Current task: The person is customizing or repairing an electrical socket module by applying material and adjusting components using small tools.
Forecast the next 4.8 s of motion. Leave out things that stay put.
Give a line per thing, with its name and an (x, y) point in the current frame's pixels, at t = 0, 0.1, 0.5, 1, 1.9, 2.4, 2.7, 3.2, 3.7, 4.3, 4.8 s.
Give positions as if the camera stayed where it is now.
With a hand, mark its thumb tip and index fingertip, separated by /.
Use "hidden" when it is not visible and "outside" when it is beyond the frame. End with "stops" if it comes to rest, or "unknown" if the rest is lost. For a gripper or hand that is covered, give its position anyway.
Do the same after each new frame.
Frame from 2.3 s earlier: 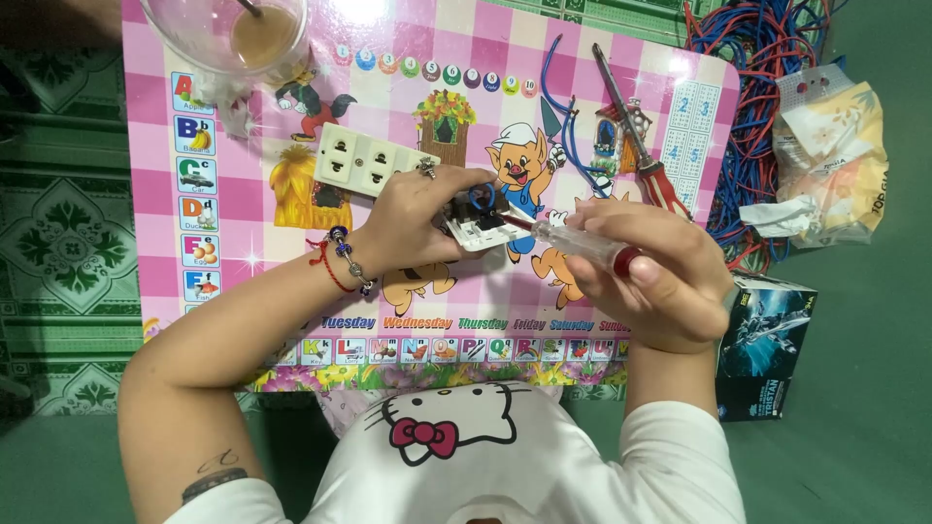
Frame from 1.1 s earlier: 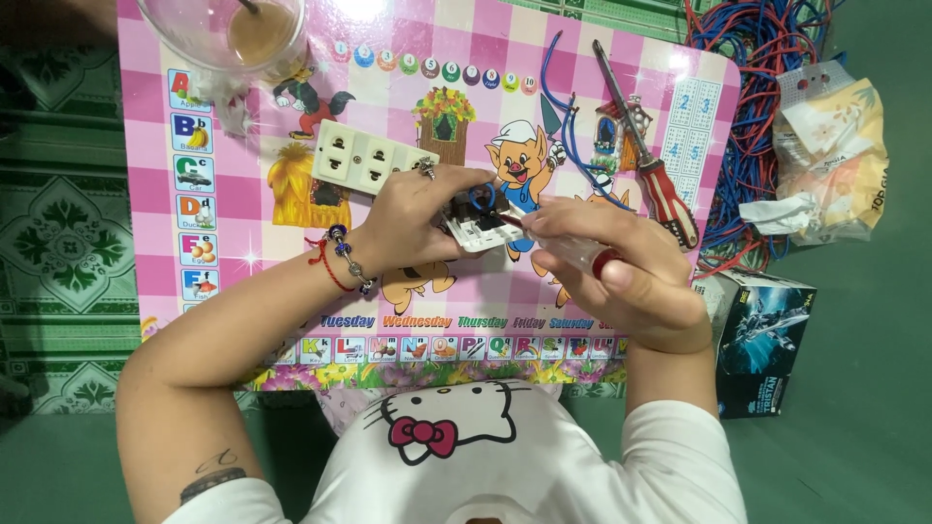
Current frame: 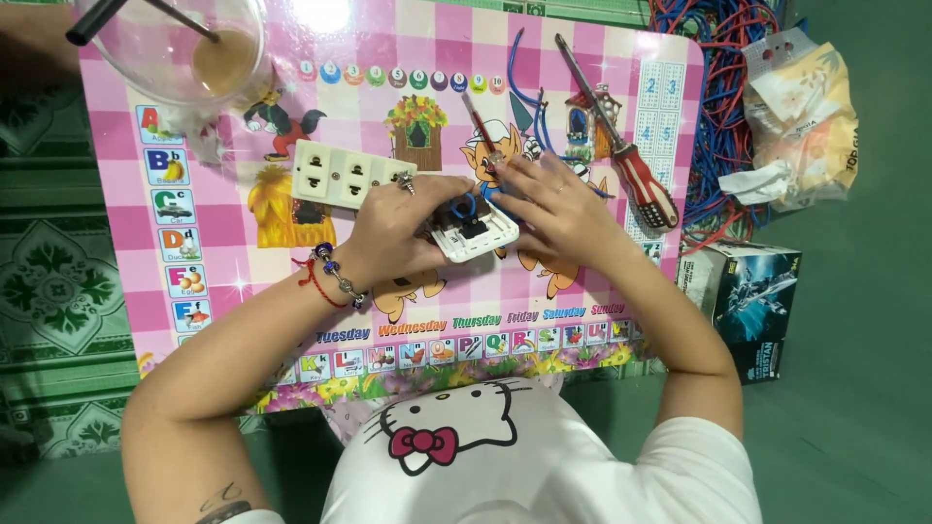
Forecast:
white socket module with blue wire: (472, 224) (470, 224) (470, 224) (471, 223) (464, 224) (467, 224) (464, 225) (472, 221) (465, 235) (460, 241) (457, 239)
clear tester screwdriver with red cap: (486, 146) (464, 147) (464, 147) (464, 147) (464, 147) (464, 147) (464, 147) (469, 140) (706, 146) (532, 239) (520, 243)
right hand: (500, 246)/(491, 196) (531, 229)/(527, 187) (543, 149)/(545, 147) (526, 214)/(529, 215) (467, 223)/(471, 219) (469, 218)/(464, 210) (472, 217)/(467, 211) (519, 167)/(493, 165) (676, 138)/(714, 127) (527, 257)/(540, 261) (511, 275)/(529, 279)

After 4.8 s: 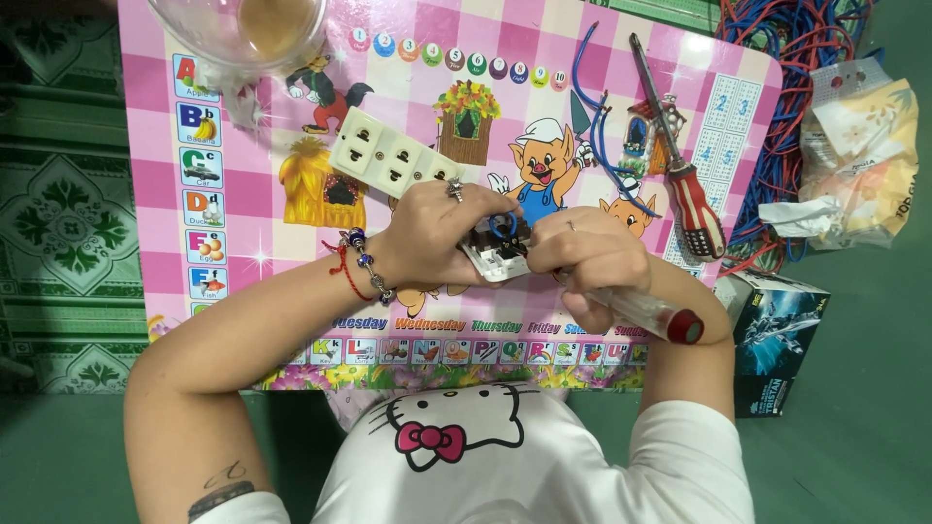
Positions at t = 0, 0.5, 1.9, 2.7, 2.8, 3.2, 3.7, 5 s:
clear tester screwdriver with red cap: (619, 298) (589, 283) (598, 274) (597, 278) (601, 279) (597, 273) (611, 271) (588, 286)
right hand: (558, 298)/(572, 301) (513, 275)/(540, 286) (625, 355)/(554, 301) (642, 362)/(566, 290) (657, 361)/(584, 288) (550, 319)/(598, 287) (621, 356)/(570, 297) (603, 351)/(631, 362)

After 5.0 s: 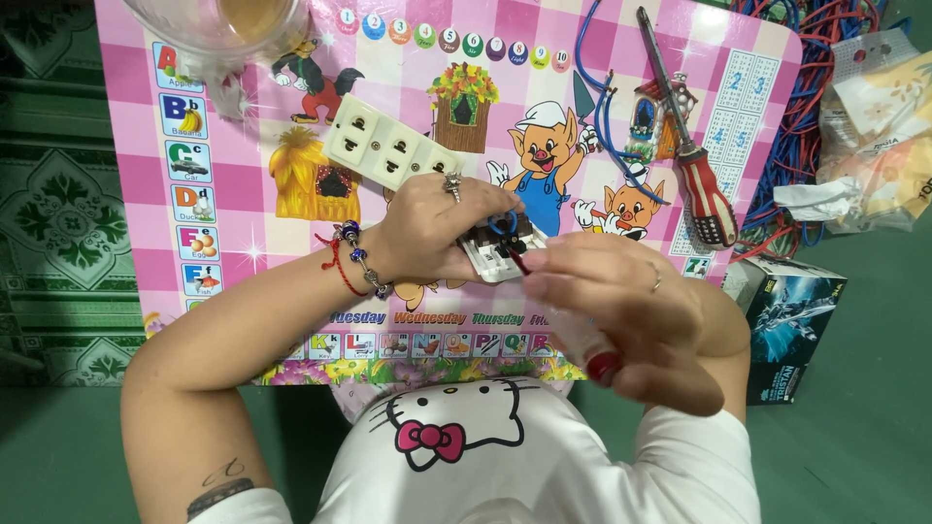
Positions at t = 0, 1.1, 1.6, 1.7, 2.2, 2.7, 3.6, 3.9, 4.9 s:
clear tester screwdriver with red cap: (566, 320) (578, 317) (568, 333) (569, 334) (570, 338) (573, 337) (580, 307) (574, 320) (617, 338)
right hand: (600, 357)/(629, 371) (625, 382)/(538, 294) (613, 396)/(614, 388) (621, 401)/(540, 314) (589, 397)/(629, 408) (608, 386)/(632, 401) (604, 352)/(574, 310) (582, 374)/(632, 384) (577, 370)/(624, 307)

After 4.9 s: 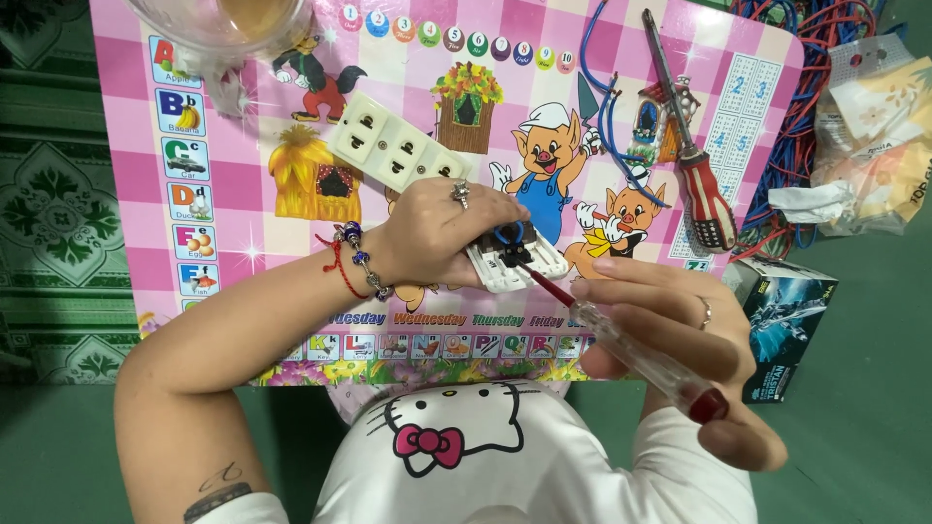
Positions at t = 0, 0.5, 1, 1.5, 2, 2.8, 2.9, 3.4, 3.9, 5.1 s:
clear tester screwdriver with red cap: (623, 344) (583, 337) (582, 343) (586, 333) (579, 333) (597, 317) (592, 313) (594, 308) (601, 325) (589, 320)
right hand: (581, 374)/(632, 313) (544, 351)/(635, 426) (539, 351)/(638, 420) (550, 337)/(640, 413) (622, 422)/(573, 319) (609, 343)/(582, 288) (659, 360)/(576, 290) (611, 331)/(663, 336) (592, 357)/(681, 364) (649, 376)/(574, 310)

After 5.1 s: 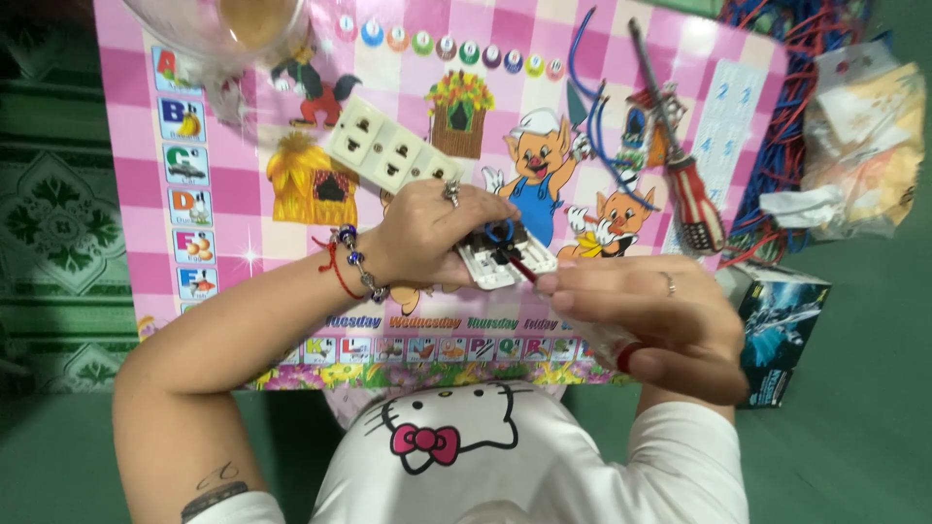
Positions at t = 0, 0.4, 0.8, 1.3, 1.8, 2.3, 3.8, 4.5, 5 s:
clear tester screwdriver with red cap: (578, 314) (569, 313) (586, 316) (556, 308) (578, 320) (607, 416) (743, 369) (635, 370) (582, 308)
left hand: (516, 267)/(511, 215) (519, 285)/(509, 215) (519, 282)/(511, 215) (511, 283)/(507, 209) (515, 284)/(515, 217) (515, 281)/(516, 217) (515, 295)/(518, 221) stops
right hand: (636, 367)/(563, 305) (552, 317)/(591, 373) (579, 319)/(657, 390) (553, 331)/(589, 343) (555, 324)/(589, 342) outside (762, 341)/(724, 338) (669, 445)/(683, 392) (576, 338)/(618, 316)

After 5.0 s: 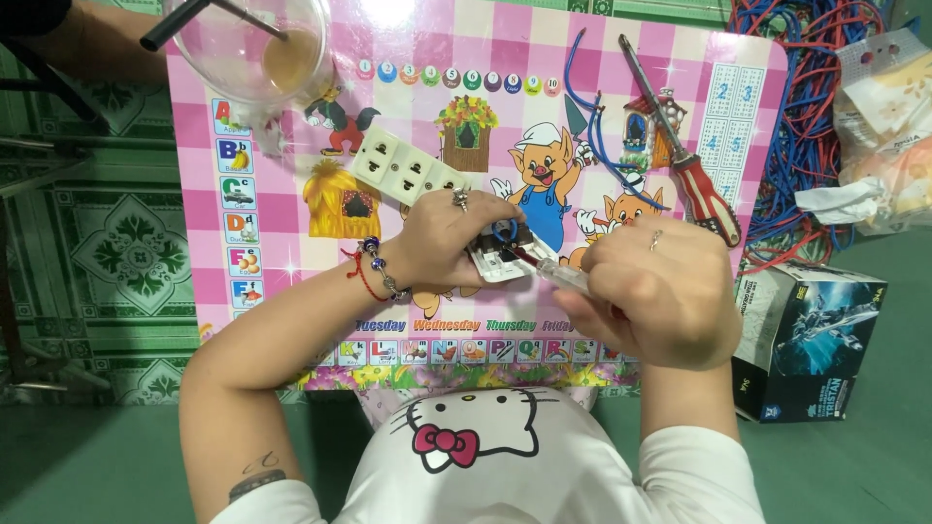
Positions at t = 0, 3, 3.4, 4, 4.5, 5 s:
clear tester screwdriver with red cap: (568, 277) hidden hidden (573, 324) (591, 295) (577, 295)

